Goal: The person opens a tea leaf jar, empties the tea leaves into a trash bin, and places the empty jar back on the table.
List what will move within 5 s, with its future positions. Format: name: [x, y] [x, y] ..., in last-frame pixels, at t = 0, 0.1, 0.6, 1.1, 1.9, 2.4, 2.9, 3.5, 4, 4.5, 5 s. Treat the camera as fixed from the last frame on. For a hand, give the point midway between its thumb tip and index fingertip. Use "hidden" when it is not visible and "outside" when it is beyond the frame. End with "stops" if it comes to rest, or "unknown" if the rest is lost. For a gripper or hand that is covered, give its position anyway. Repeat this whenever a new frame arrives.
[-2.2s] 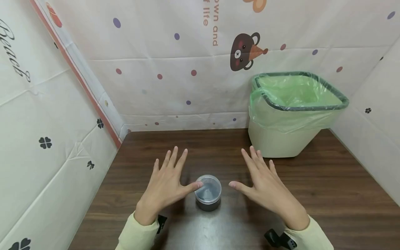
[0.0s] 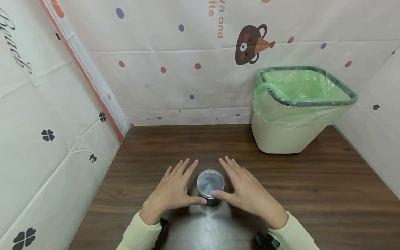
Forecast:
clear plastic jar with dark tea leaves: [211, 192] [211, 192] [211, 192] [211, 192] [209, 190] [208, 189] [208, 188] [209, 186] [209, 185] [209, 184] [211, 182]
round translucent jar lid: [211, 183] [211, 183] [211, 183] [211, 183] [210, 183] [212, 182] [213, 181] [216, 178] [218, 177] [219, 177] [221, 175]
left hand: [202, 181] [202, 182] [203, 184] [205, 185] [207, 187] [211, 185] [212, 183] [213, 182] [216, 184] [218, 184] [219, 182]
right hand: [217, 176] [216, 176] [210, 180] [209, 184] [209, 185] [212, 184] [211, 182] [215, 179] [216, 178] [218, 177] [220, 175]

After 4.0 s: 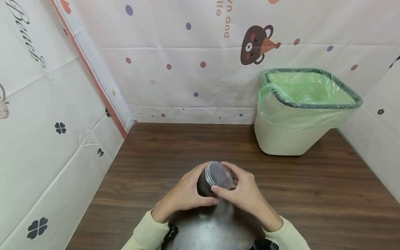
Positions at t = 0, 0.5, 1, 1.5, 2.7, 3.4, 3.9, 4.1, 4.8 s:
clear plastic jar with dark tea leaves: [211, 183] [211, 182] [213, 180] [214, 179] [217, 182] [217, 183] [217, 184] [217, 187] [217, 192]
round translucent jar lid: [219, 176] [221, 175] [222, 173] [224, 173] [227, 175] [227, 177] [228, 179] [227, 183] [229, 189]
left hand: [217, 183] [219, 182] [221, 180] [223, 180] [223, 183] [224, 183] [225, 186] [227, 191] [228, 199]
right hand: [218, 176] [220, 175] [222, 173] [222, 171] [220, 171] [220, 173] [222, 176] [222, 180] [222, 186]

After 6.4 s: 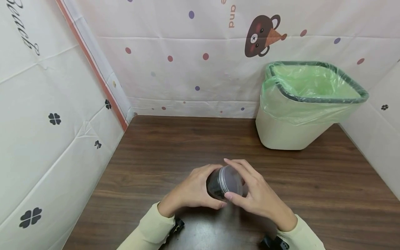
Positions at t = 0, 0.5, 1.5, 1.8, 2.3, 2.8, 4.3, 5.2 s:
right hand: [227, 179] [226, 177] [226, 175] [225, 175] [226, 176] [225, 178] [224, 186] [226, 184]

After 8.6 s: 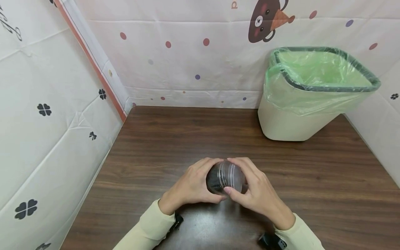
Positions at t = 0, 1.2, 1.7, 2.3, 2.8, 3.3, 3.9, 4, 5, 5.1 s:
round translucent jar lid: [235, 178] [238, 179] [237, 181] [237, 182] [239, 183] [240, 183] [241, 184] stops
right hand: [229, 175] [232, 177] [233, 180] [233, 182] [236, 184] [237, 185] [238, 185] [238, 186] [241, 188] [242, 189]

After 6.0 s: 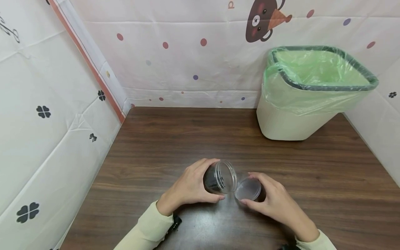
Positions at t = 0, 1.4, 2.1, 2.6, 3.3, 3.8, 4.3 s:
clear plastic jar with dark tea leaves: [220, 178] [221, 177] [223, 175] [225, 173] [228, 171] [230, 169] [231, 168]
left hand: [223, 181] [224, 181] [226, 179] [228, 177] [232, 175] [233, 174] [235, 172]
right hand: [248, 191] [248, 196] [253, 187] [259, 182] [263, 178] [266, 173] [271, 170]

